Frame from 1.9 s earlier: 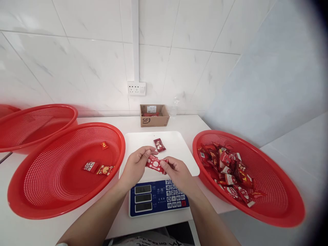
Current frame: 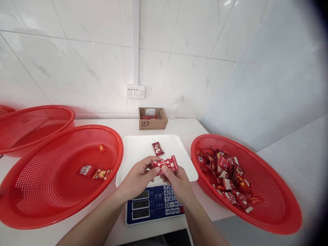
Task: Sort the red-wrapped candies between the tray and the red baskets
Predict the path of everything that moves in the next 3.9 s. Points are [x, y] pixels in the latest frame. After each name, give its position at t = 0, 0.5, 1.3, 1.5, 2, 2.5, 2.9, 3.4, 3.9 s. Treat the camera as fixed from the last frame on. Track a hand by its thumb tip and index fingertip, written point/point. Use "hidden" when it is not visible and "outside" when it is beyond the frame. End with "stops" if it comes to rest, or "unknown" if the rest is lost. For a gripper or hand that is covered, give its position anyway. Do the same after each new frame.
red candy with white dots: [166, 165] [164, 166] [144, 156] [141, 154] [141, 155] [153, 158] [155, 157] [163, 158] [167, 182]
dark red candy with white label: [158, 148] [158, 148] [158, 148] [156, 147] [160, 158] [160, 165] [159, 166] [164, 164] [173, 170]
left hand: [161, 167]/[164, 161] [163, 168]/[165, 167] [143, 156]/[145, 154] [137, 154]/[138, 152] [140, 155]/[143, 151] [153, 161]/[156, 163] [153, 161]/[157, 165] [162, 162]/[164, 159] [171, 169]/[170, 171]
right hand: [163, 165]/[160, 173] [164, 163]/[163, 174] [160, 157]/[158, 155] [157, 157]/[154, 149] [164, 162]/[158, 159] [162, 159]/[157, 164] [159, 163]/[156, 169] [169, 165]/[167, 168] [178, 171]/[174, 173]

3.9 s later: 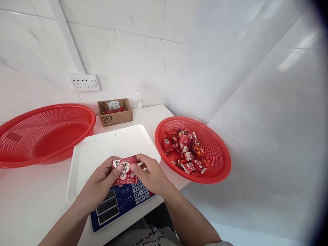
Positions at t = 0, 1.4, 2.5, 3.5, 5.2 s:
red candy with white dots: [126, 178] [84, 156] [45, 137] stops
dark red candy with white label: [124, 165] [76, 144] [48, 147] stops
small orange-red candy: hidden hidden hidden [179, 135] [119, 142]
left hand: [124, 165]/[127, 166] [61, 145]/[63, 152] unknown
right hand: [130, 164]/[129, 167] [123, 163]/[124, 167] [180, 167]/[171, 156] [172, 139]/[171, 132] unknown

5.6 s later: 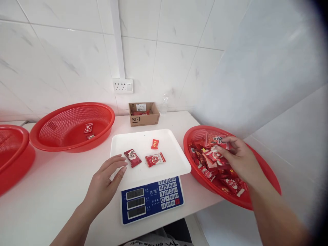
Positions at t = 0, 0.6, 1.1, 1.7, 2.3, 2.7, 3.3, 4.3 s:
red candy with black lettering: [219, 141] [148, 153] [155, 150] [143, 150] stops
maroon candy with nut picture: hidden hidden hidden [155, 194] [155, 172] [142, 173] [148, 167] [148, 167]
bunch of red and white candy packets: [214, 156] [147, 172] [132, 169] [148, 204] [138, 205] [108, 188] [115, 194] [121, 197]
left hand: [126, 169]/[128, 165] [146, 163]/[147, 152] [133, 166]/[132, 152] [150, 193]/[151, 187] [140, 193]/[141, 186] [110, 180]/[109, 173] [116, 184]/[116, 177] [123, 185]/[123, 177]
right hand: [216, 146]/[220, 142] [153, 159]/[157, 154] [159, 151]/[160, 143] [155, 183]/[146, 178] [163, 166]/[159, 169] [154, 173]/[148, 166] [159, 167]/[154, 164] [139, 163]/[138, 150]

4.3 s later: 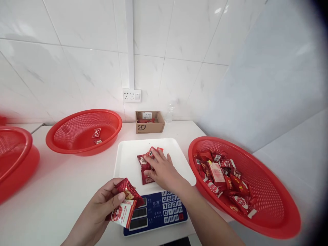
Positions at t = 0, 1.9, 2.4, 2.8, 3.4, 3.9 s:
bunch of red and white candy packets: [126, 203] [166, 232] [197, 183] [221, 173] [219, 175] [218, 175]
left hand: [129, 191]/[129, 183] [161, 211]/[169, 190] [163, 190]/[165, 160] [168, 179]/[169, 157] [160, 168]/[158, 152] [163, 176]/[165, 160]
right hand: [144, 171]/[143, 157] outside/[146, 237] [198, 187]/[184, 180] [214, 174]/[208, 170] [212, 175]/[207, 170] [211, 176]/[206, 173]

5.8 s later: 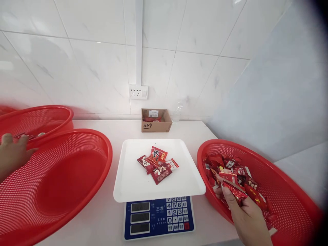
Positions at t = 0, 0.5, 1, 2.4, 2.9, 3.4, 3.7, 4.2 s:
dark red candy with white label: [145, 162] [145, 162] [140, 164] [93, 159] stops
red and white candy packet: [171, 165] [171, 165] [171, 165] [171, 165] [171, 165] [171, 165] [176, 174] hidden
maroon candy with nut picture: [161, 173] [161, 173] [161, 173] [161, 173] [158, 165] [114, 174] [83, 180] [83, 180]

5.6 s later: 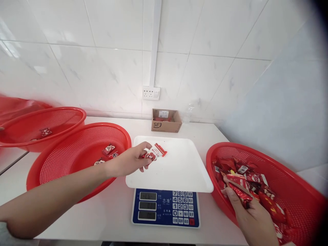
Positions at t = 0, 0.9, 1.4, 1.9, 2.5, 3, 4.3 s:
red and white candy packet: [154, 153] [157, 165] [157, 163] [157, 162] [160, 164] [182, 162] [177, 163]
bunch of red and white candy packets: [237, 188] [239, 189] [239, 189] [239, 189] [260, 199] [198, 169] [194, 169]
left hand: [152, 159]/[155, 155] [156, 156]/[152, 162] [156, 155]/[151, 161] [155, 155]/[151, 161] [159, 153]/[154, 161] [178, 151]/[173, 159] [183, 153]/[176, 157]
right hand: [228, 186]/[226, 181] [228, 187]/[226, 184] [227, 187]/[226, 182] [226, 187]/[225, 182] [234, 187]/[237, 193] [183, 168]/[190, 171] [180, 167]/[187, 171]

